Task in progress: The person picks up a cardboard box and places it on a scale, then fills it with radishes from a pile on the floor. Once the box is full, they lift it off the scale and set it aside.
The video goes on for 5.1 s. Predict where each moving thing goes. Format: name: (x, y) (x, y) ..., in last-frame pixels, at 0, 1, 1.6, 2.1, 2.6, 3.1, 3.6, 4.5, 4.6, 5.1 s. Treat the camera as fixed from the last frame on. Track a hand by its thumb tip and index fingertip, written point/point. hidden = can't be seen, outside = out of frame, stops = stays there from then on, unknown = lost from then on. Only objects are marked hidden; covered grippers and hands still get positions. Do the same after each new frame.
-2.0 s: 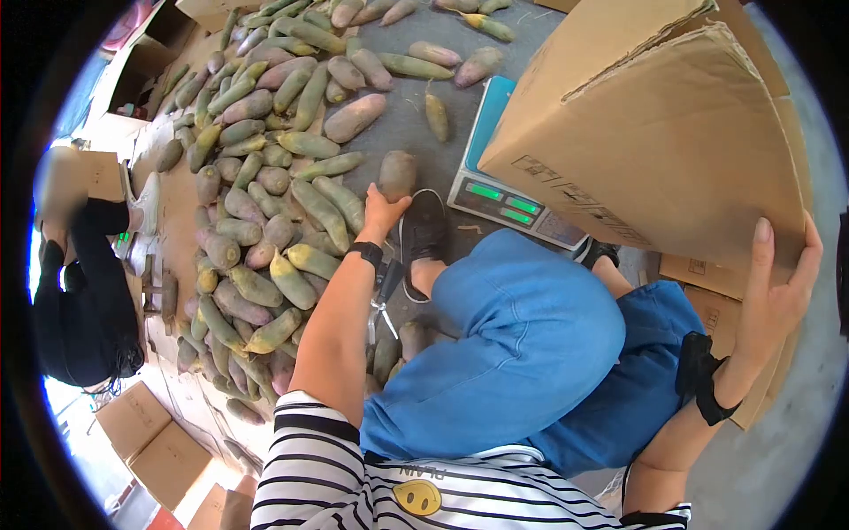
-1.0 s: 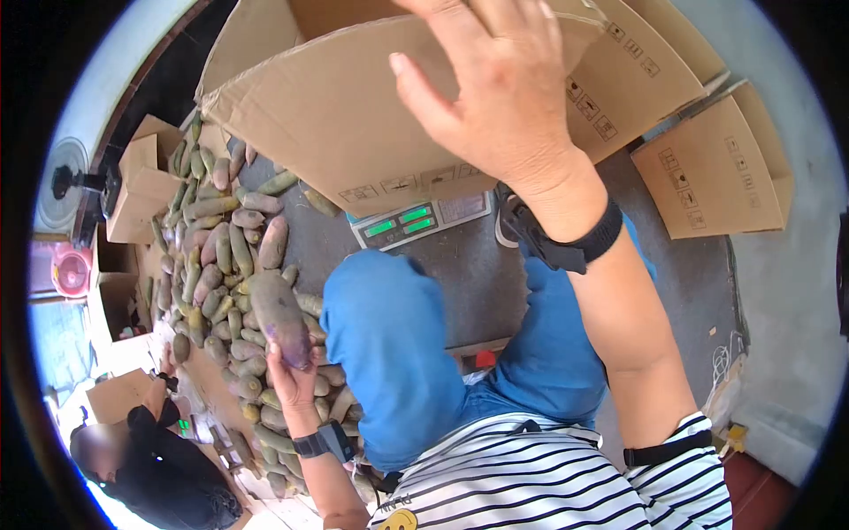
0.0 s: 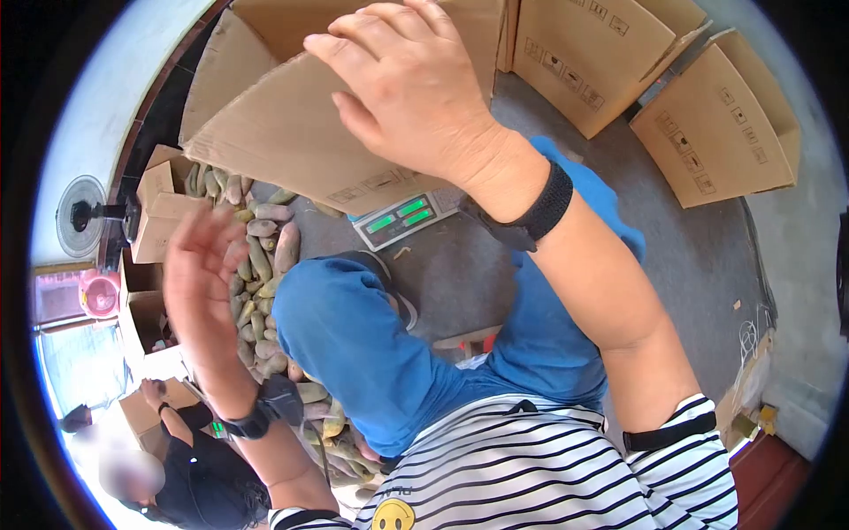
open cardboard box: (332, 106) (320, 140) stops
left hand: (184, 245)/(205, 209) (281, 330)/(253, 307) (274, 334)/(248, 314) stops
right hand: (349, 82)/(329, 49) (389, 173)/(395, 149) outside/(347, 515) outside (521, 278)/(541, 292) (577, 183)/(594, 210) (568, 365)/(583, 302) outside outside (477, 503)/(502, 485)

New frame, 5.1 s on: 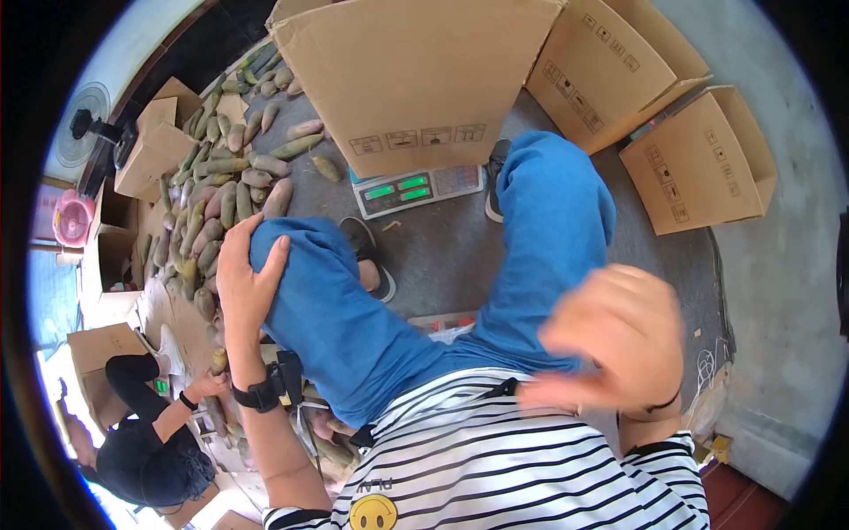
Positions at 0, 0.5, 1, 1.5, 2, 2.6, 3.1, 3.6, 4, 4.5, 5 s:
open cardboard box: (415, 77) (415, 77) (415, 77) (420, 26) (416, 27) (424, 47) (477, 43) (676, 332) (683, 442) hidden hidden
left hand: (280, 242)/(258, 217) (279, 243)/(256, 215) (271, 242)/(248, 219) (272, 29)/(264, 66) (283, 14)/(277, 41) (288, 15)/(281, 32) outside/(328, 13) (673, 314)/(663, 312) (666, 273)/(659, 256) (308, 226)/(280, 216) (305, 229)/(277, 227)
right hand: (534, 380)/(566, 346) (549, 308)/(557, 295) outside (710, 144)/(696, 203) outside/(636, 23) outside (590, 23)/(596, 36) (707, 416)/(701, 420) (767, 421)/(765, 423) (751, 190)/(765, 181) (711, 209)/(715, 206)

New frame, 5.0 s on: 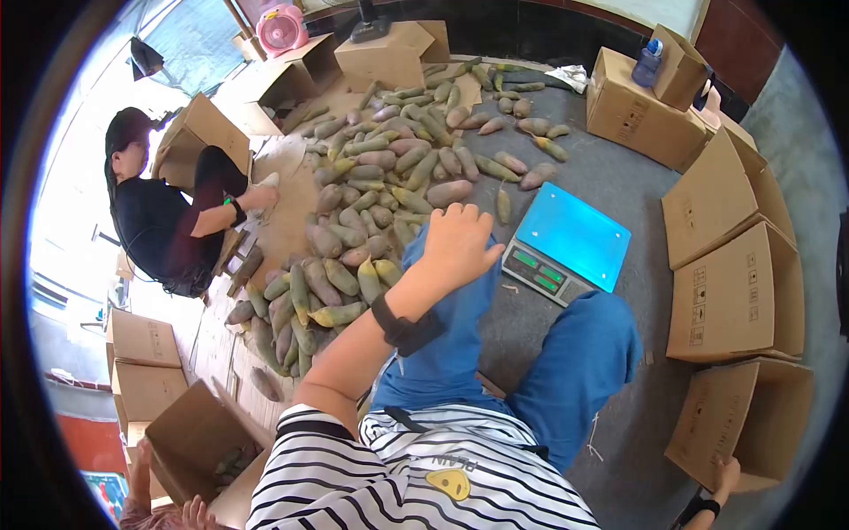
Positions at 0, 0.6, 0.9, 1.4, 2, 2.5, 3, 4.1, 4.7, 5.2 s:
open cardboard box: (736, 424) (684, 430) (695, 409) (695, 300) (631, 187) (625, 186) (617, 189) (606, 188) (629, 196) (622, 222)
green radish with yellow end: (337, 314) (337, 314) (337, 314) (337, 314) (337, 314) (337, 314) (337, 314) (351, 304) (504, 124) hidden
left hand: (497, 250)/(481, 229) (503, 249)/(489, 229) (494, 246)/(484, 221) (500, 246)/(490, 224) (494, 245)/(484, 224) (503, 245)/(489, 226) (502, 246)/(485, 227) (362, 290)/(362, 280) (480, 148)/(452, 109) (546, 127)/(537, 102)
right hand: (719, 459)/(723, 458) (709, 472)/(706, 465) (715, 480)/(712, 471) (714, 403)/(722, 395) (691, 220)/(707, 211) (690, 230)/(707, 223) (688, 228)/(706, 214) (681, 213)/(701, 201) (660, 203)/(675, 186) (655, 203)/(673, 190)

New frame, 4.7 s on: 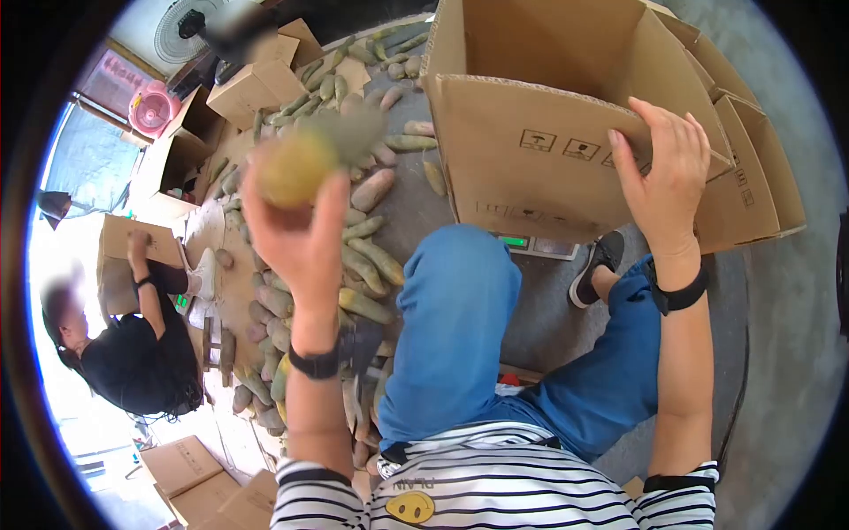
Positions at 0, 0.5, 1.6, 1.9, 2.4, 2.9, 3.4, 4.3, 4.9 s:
open cardboard box: (570, 126) (569, 172) (537, 151) (535, 150) (540, 149) (546, 149) (543, 151) (537, 156) (551, 156)
stubby green radish: hidden hidden (339, 355) (339, 355) (374, 370) (354, 307) hidden hidden hidden
long green radish: hidden hidden hidden hidden hidden hidden hidden (330, 376) (383, 157)
left hand: (339, 174)/(278, 143) (417, 95)/(391, 67) (324, 361)/(310, 344) (331, 362)/(320, 338) (379, 384)/(376, 362) (354, 314)/(337, 292) unknown
right hand: (621, 131)/(635, 103) (613, 133)/(632, 108) (629, 125)/(655, 99) (631, 124)/(656, 98) unknown

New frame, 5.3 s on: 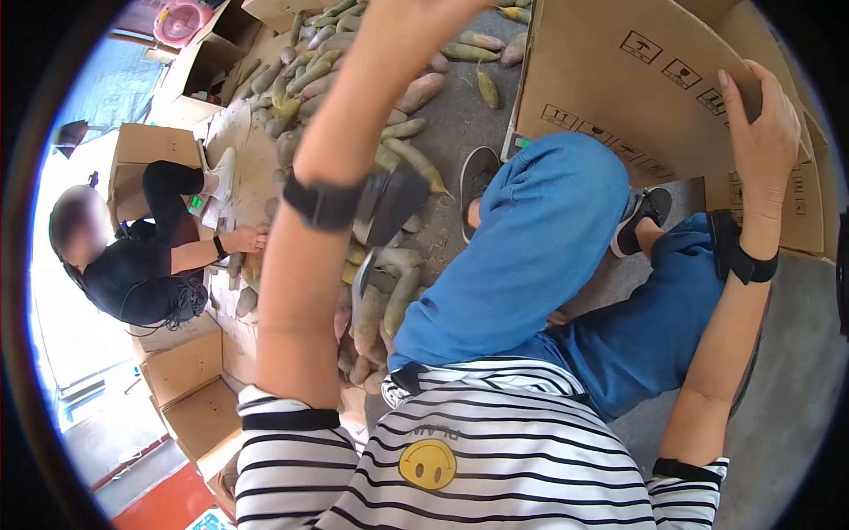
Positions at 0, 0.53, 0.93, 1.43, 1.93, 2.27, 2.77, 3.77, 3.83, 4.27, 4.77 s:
open cardboard box: (637, 79) (617, 73) (658, 59) (676, 69) (643, 96) (639, 96) (625, 78) (644, 80) (645, 80) (617, 86) (605, 84)
large gray-green radish: (367, 315) (367, 306) (366, 300) outside hidden hidden hidden hidden hidden hidden hidden
left hand: (511, 0)/outside (379, 310)/(353, 294) (382, 303)/(357, 288) outside outside (407, 254)/(397, 233) (401, 318)/(380, 298) unknown

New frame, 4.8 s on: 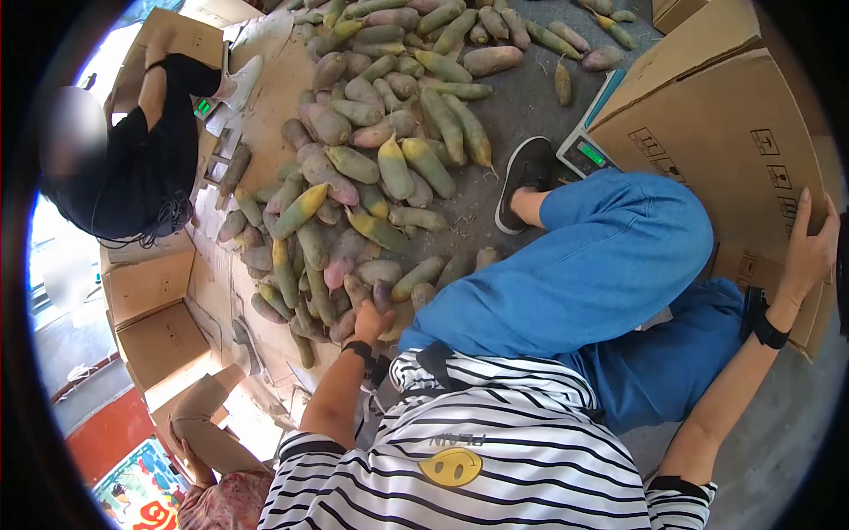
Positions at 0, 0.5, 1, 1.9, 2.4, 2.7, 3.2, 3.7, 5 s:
open cardboard box: (710, 146) (773, 162) (758, 175) (727, 148) (774, 185) (773, 188) (763, 169) (760, 156) (750, 152)
small purple radish: (382, 295) (453, 159) hidden hidden hidden hidden hidden hidden hidden
dark green radish with yellow tip: (379, 231) hidden hidden (383, 235) (444, 185) hidden hidden hidden hidden
pinkish-green radish: hidden hidden hidden hidden hidden hidden hidden (427, 299) (412, 141)
left hand: (393, 313)/(369, 304) (462, 188)/(456, 183) unknown

